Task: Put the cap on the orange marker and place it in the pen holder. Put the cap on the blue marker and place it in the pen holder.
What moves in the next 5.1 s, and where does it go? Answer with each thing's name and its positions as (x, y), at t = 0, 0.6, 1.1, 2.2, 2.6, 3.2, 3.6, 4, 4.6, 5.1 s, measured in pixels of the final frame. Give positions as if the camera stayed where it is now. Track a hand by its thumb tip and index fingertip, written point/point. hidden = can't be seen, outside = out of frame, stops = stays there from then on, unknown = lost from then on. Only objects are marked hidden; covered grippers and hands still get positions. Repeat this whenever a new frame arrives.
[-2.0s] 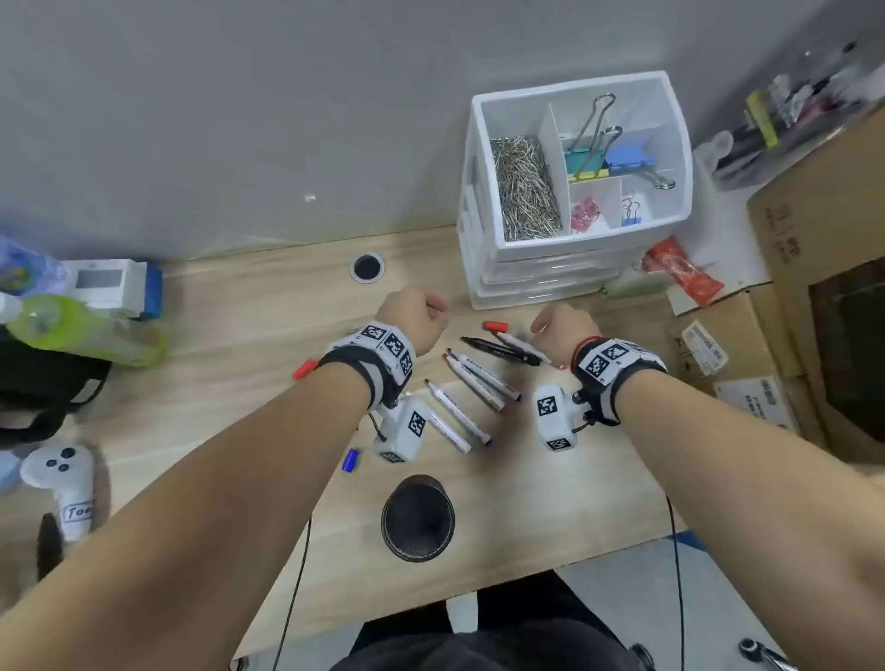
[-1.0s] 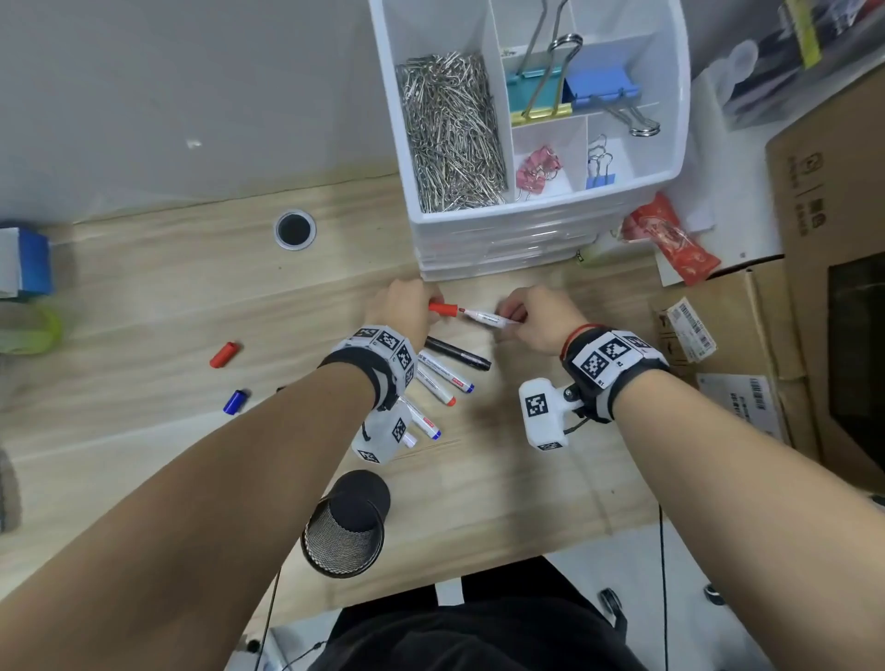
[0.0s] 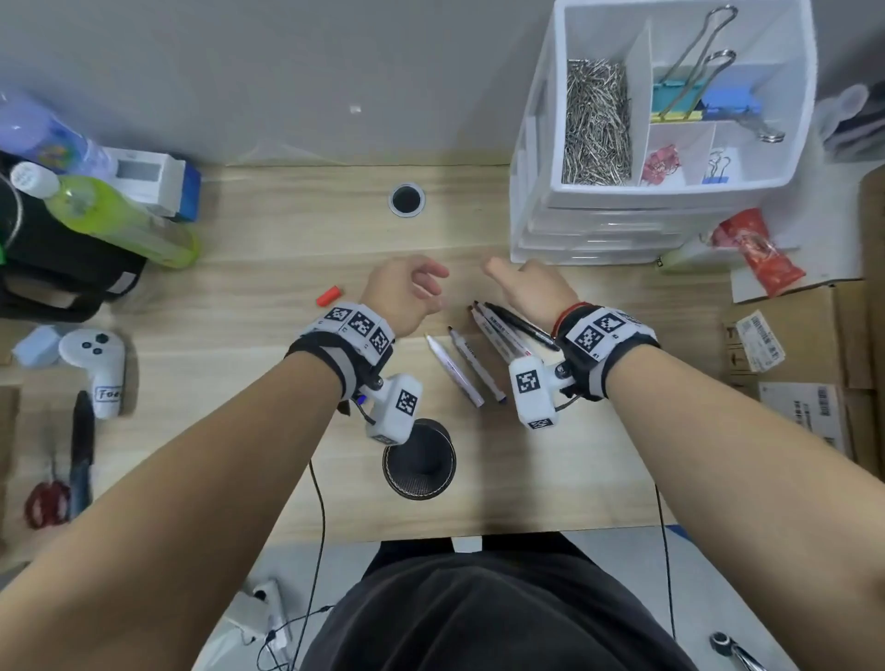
orange marker: (524, 298) (521, 317) (483, 293) (463, 261) (429, 266) (425, 330) (426, 429) (429, 439) (425, 445) (425, 445)
orange marker cap: (506, 287) (503, 305) (461, 279) (434, 248) (404, 246) (406, 274) (413, 384) (432, 430) stops
orange marker: (492, 336) (492, 336) (492, 336) (492, 336) (492, 336) (492, 336) (492, 336) (492, 336) (492, 336) (448, 288)
blue marker: (477, 365) (477, 365) (443, 293) (400, 284) (386, 270) (349, 355) (381, 407) (412, 453) stops
blue marker cap: hidden hidden hidden (363, 281) (329, 235) (327, 306) (350, 355) (402, 428) stops
left hand: (446, 300)/(448, 276) (346, 308)/(348, 295) (341, 319)/(326, 312) (367, 279)/(374, 273) (333, 221)/(367, 257) (327, 293)/(342, 322) (370, 367)/(383, 367) (423, 433)/(422, 412) (373, 350)/(375, 347) (323, 306)/(318, 282)
right hand: (479, 259)/(507, 291) (514, 335)/(519, 337) (456, 319)/(467, 318) (414, 287)/(428, 293) (386, 273)/(398, 293) (391, 287)/(399, 318) (397, 414)/(424, 420) (421, 463)/(419, 440) (491, 353)/(492, 353) (451, 304)/(461, 312)

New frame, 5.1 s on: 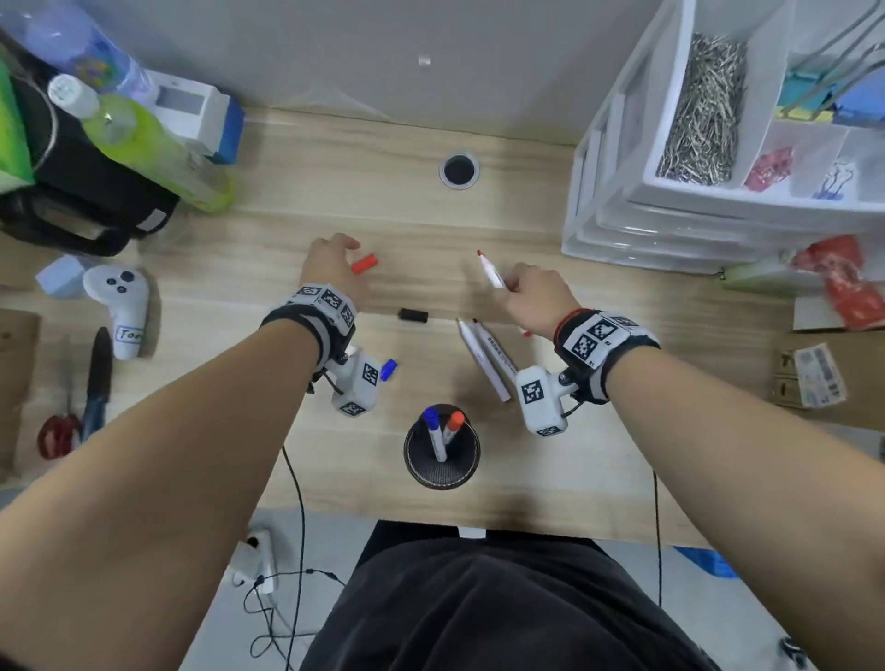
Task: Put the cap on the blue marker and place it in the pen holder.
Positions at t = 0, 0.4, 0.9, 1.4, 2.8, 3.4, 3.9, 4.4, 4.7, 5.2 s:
orange marker: (492, 273) (431, 245) (427, 239) hidden hidden hidden (526, 332) (536, 279) (536, 272) (534, 265)
orange marker cap: (364, 263) (381, 245) (394, 245) (413, 266) hidden hidden (511, 317) (522, 256) (520, 251) (516, 247)
blue marker: (496, 349) (496, 349) (496, 349) (496, 349) (496, 349) (496, 349) (501, 354) (473, 282) (478, 285) (480, 284)
blue marker cap: (389, 368) (389, 368) (389, 368) (389, 368) (389, 368) (390, 362) (416, 329) (431, 280) (428, 271) (434, 272)
left hand: (359, 273)/(356, 247) (384, 250)/(386, 237) (396, 252)/(401, 238) (422, 278)/(413, 235) (416, 309)/(409, 263) (406, 374)/(389, 358) (417, 321)/(420, 314) (428, 295)/(425, 273) (426, 285)/(431, 264) (432, 279)/(443, 265)
right hand: (495, 290)/(504, 300) (460, 252)/(453, 259) (459, 242)/(450, 247) (429, 254)/(470, 289) (433, 282)/(487, 318) (471, 272)/(511, 312) (497, 364)/(522, 357) (484, 306)/(495, 294) stops

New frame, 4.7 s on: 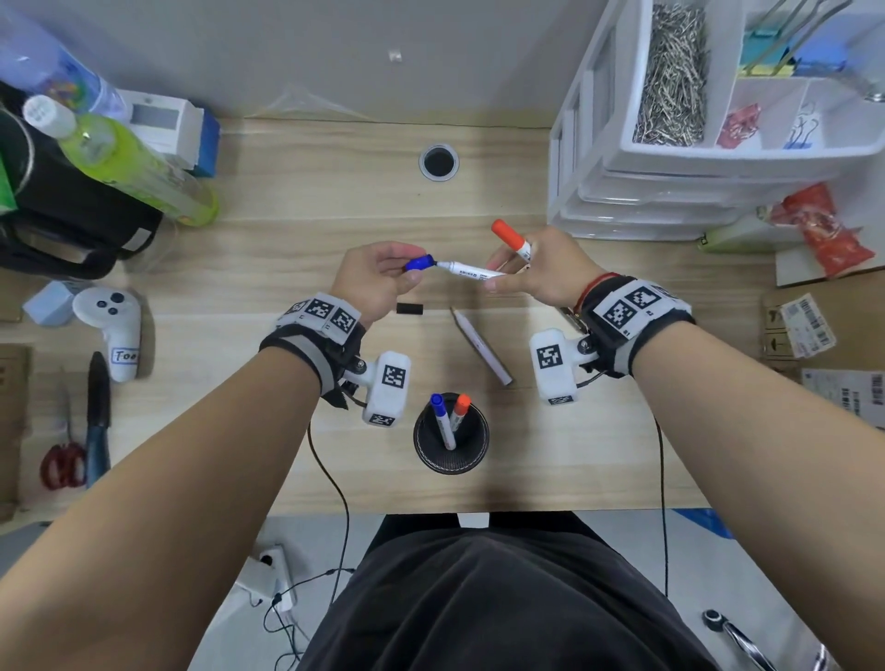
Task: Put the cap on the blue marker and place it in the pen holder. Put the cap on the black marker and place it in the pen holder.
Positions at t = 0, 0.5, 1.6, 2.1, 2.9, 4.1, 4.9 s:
orange marker: (455, 421) (455, 421) (455, 421) (455, 421) (408, 206) (388, 180) (388, 180)
orange marker cap: (462, 404) (462, 404) (462, 404) (462, 404) (392, 179) (370, 155) (370, 155)
orange marker: (526, 252) (523, 245) (517, 267) (495, 291) (443, 219) (421, 183) (421, 183)
orange marker cap: (507, 234) (503, 230) (502, 231) (483, 233) (455, 185) (414, 144) (414, 144)
blue marker: (445, 430) (445, 430) (445, 430) (445, 430) (404, 226) (392, 199) (392, 199)
blue marker cap: (438, 404) (438, 404) (438, 404) (438, 404) (375, 201) (364, 169) (364, 169)
blue marker: (470, 271) (473, 269) (509, 276) (481, 274) (430, 214) (404, 192) (404, 192)
blue marker cap: (419, 263) (425, 263) (483, 223) (467, 211) (435, 180) (380, 189) (380, 189)
black marker: (571, 318) (571, 318) hidden hidden hidden (494, 278) (470, 279)
black marker cap: (409, 309) (409, 309) (409, 309) (409, 309) (409, 309) (413, 307) (426, 282)
black mesh pen holder: (451, 434) (451, 434) (451, 434) (471, 451) (414, 233) (405, 196) (405, 196)
left hand: (419, 276)/(422, 255) (425, 269)/(434, 255) (424, 378)/(427, 349) (445, 471)/(461, 413) (383, 242)/(397, 208) (414, 323)/(417, 301) (428, 288)/(433, 278)
right hand: (484, 289)/(491, 274) (484, 287)/(488, 272) (489, 269)/(500, 281) (454, 250)/(469, 277) (408, 214)/(418, 213) (504, 295)/(512, 293) (477, 286)/(472, 277)

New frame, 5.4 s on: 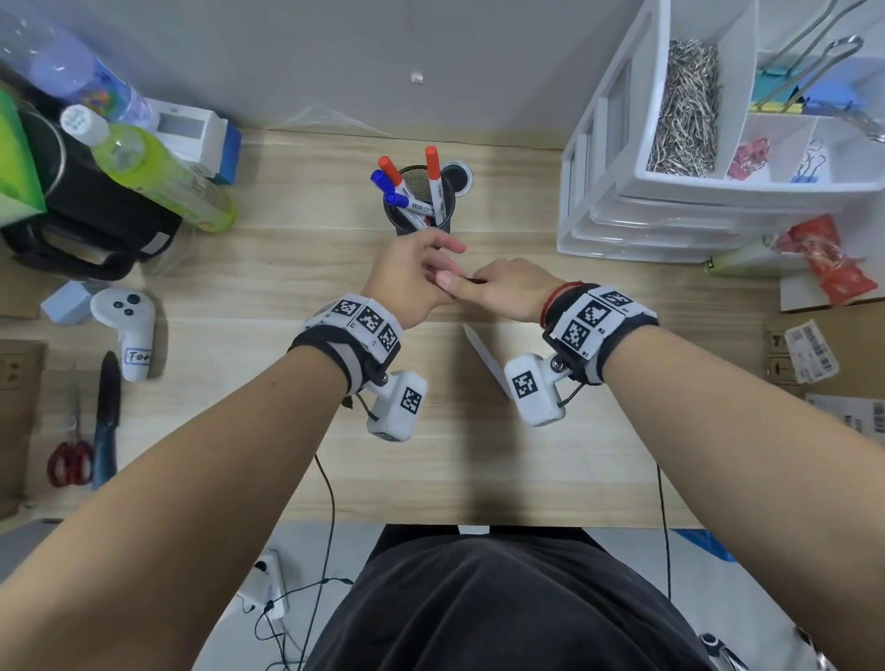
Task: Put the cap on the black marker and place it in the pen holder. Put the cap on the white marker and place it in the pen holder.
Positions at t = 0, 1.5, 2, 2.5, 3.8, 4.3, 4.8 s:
blue marker cap: (397, 201) (397, 201) (397, 201) (397, 201) (397, 201) (396, 179) (408, 166)
black marker: (474, 279) (420, 208) stops
white marker: (485, 357) (483, 354) (452, 293) (458, 296) (445, 158) (422, 183) (422, 183)
white marker cap: hidden (407, 319) (414, 300) (424, 297) (466, 119) (439, 117) (412, 114)
left hand: (463, 297)/(459, 254) (415, 329)/(414, 316) (417, 306)/(419, 293) (424, 300)/(430, 287) (411, 240)/(374, 209) (396, 185)/(390, 172) (386, 196)/(397, 184)
right hand: (438, 273)/(480, 313) (473, 357)/(498, 348) (465, 302)/(460, 297) (469, 298)/(463, 295) (440, 140)/(440, 172) (413, 228)/(441, 165) (395, 187)/(411, 179)

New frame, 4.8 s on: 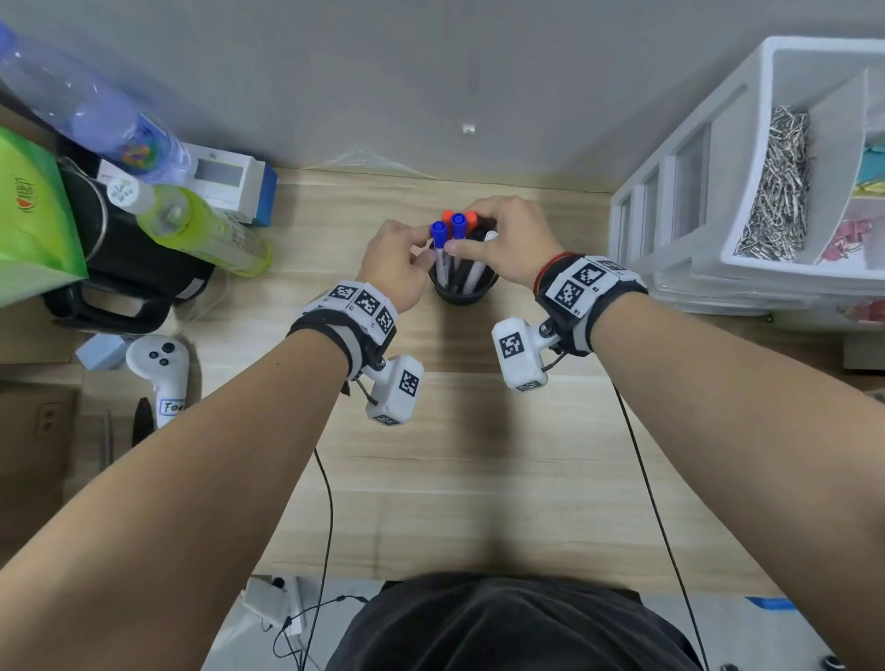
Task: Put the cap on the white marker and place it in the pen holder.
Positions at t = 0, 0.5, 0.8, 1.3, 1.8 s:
orange marker cap: (448, 217) (448, 217) (448, 217) (448, 217) (486, 184)
orange marker cap: (470, 219) (465, 216) (481, 209) (471, 215) (502, 178)
blue marker: (441, 264) (440, 258) (439, 264) (446, 256) (478, 234)
blue marker cap: (438, 234) (436, 234) (433, 239) (444, 229) (473, 196)
blue marker: (458, 256) (456, 252) (459, 261) (459, 261) (495, 235)
blue marker cap: (459, 226) (457, 228) (462, 230) (462, 230) (499, 195)
black marker: (463, 274) (463, 274) (463, 274) (463, 274) (511, 226)
black marker cap: (469, 242) (469, 242) (469, 242) (469, 242) (518, 189)
white marker: (477, 270) (477, 270) (477, 270) (477, 270) (533, 223)
white marker cap: (491, 237) (491, 237) (491, 237) (491, 237) (553, 183)
black mesh pen holder: (463, 268) (467, 268) (467, 269) (467, 271) (499, 251)
left hand: (431, 250)/(442, 236) (454, 264)/(447, 237) (451, 256)/(447, 236) (460, 262)/(448, 234) (476, 247)/(494, 238)
right hand: (445, 245)/(460, 235) (458, 239)/(458, 190) (471, 211)/(474, 213) (481, 197)/(473, 185) (532, 226)/(532, 204)

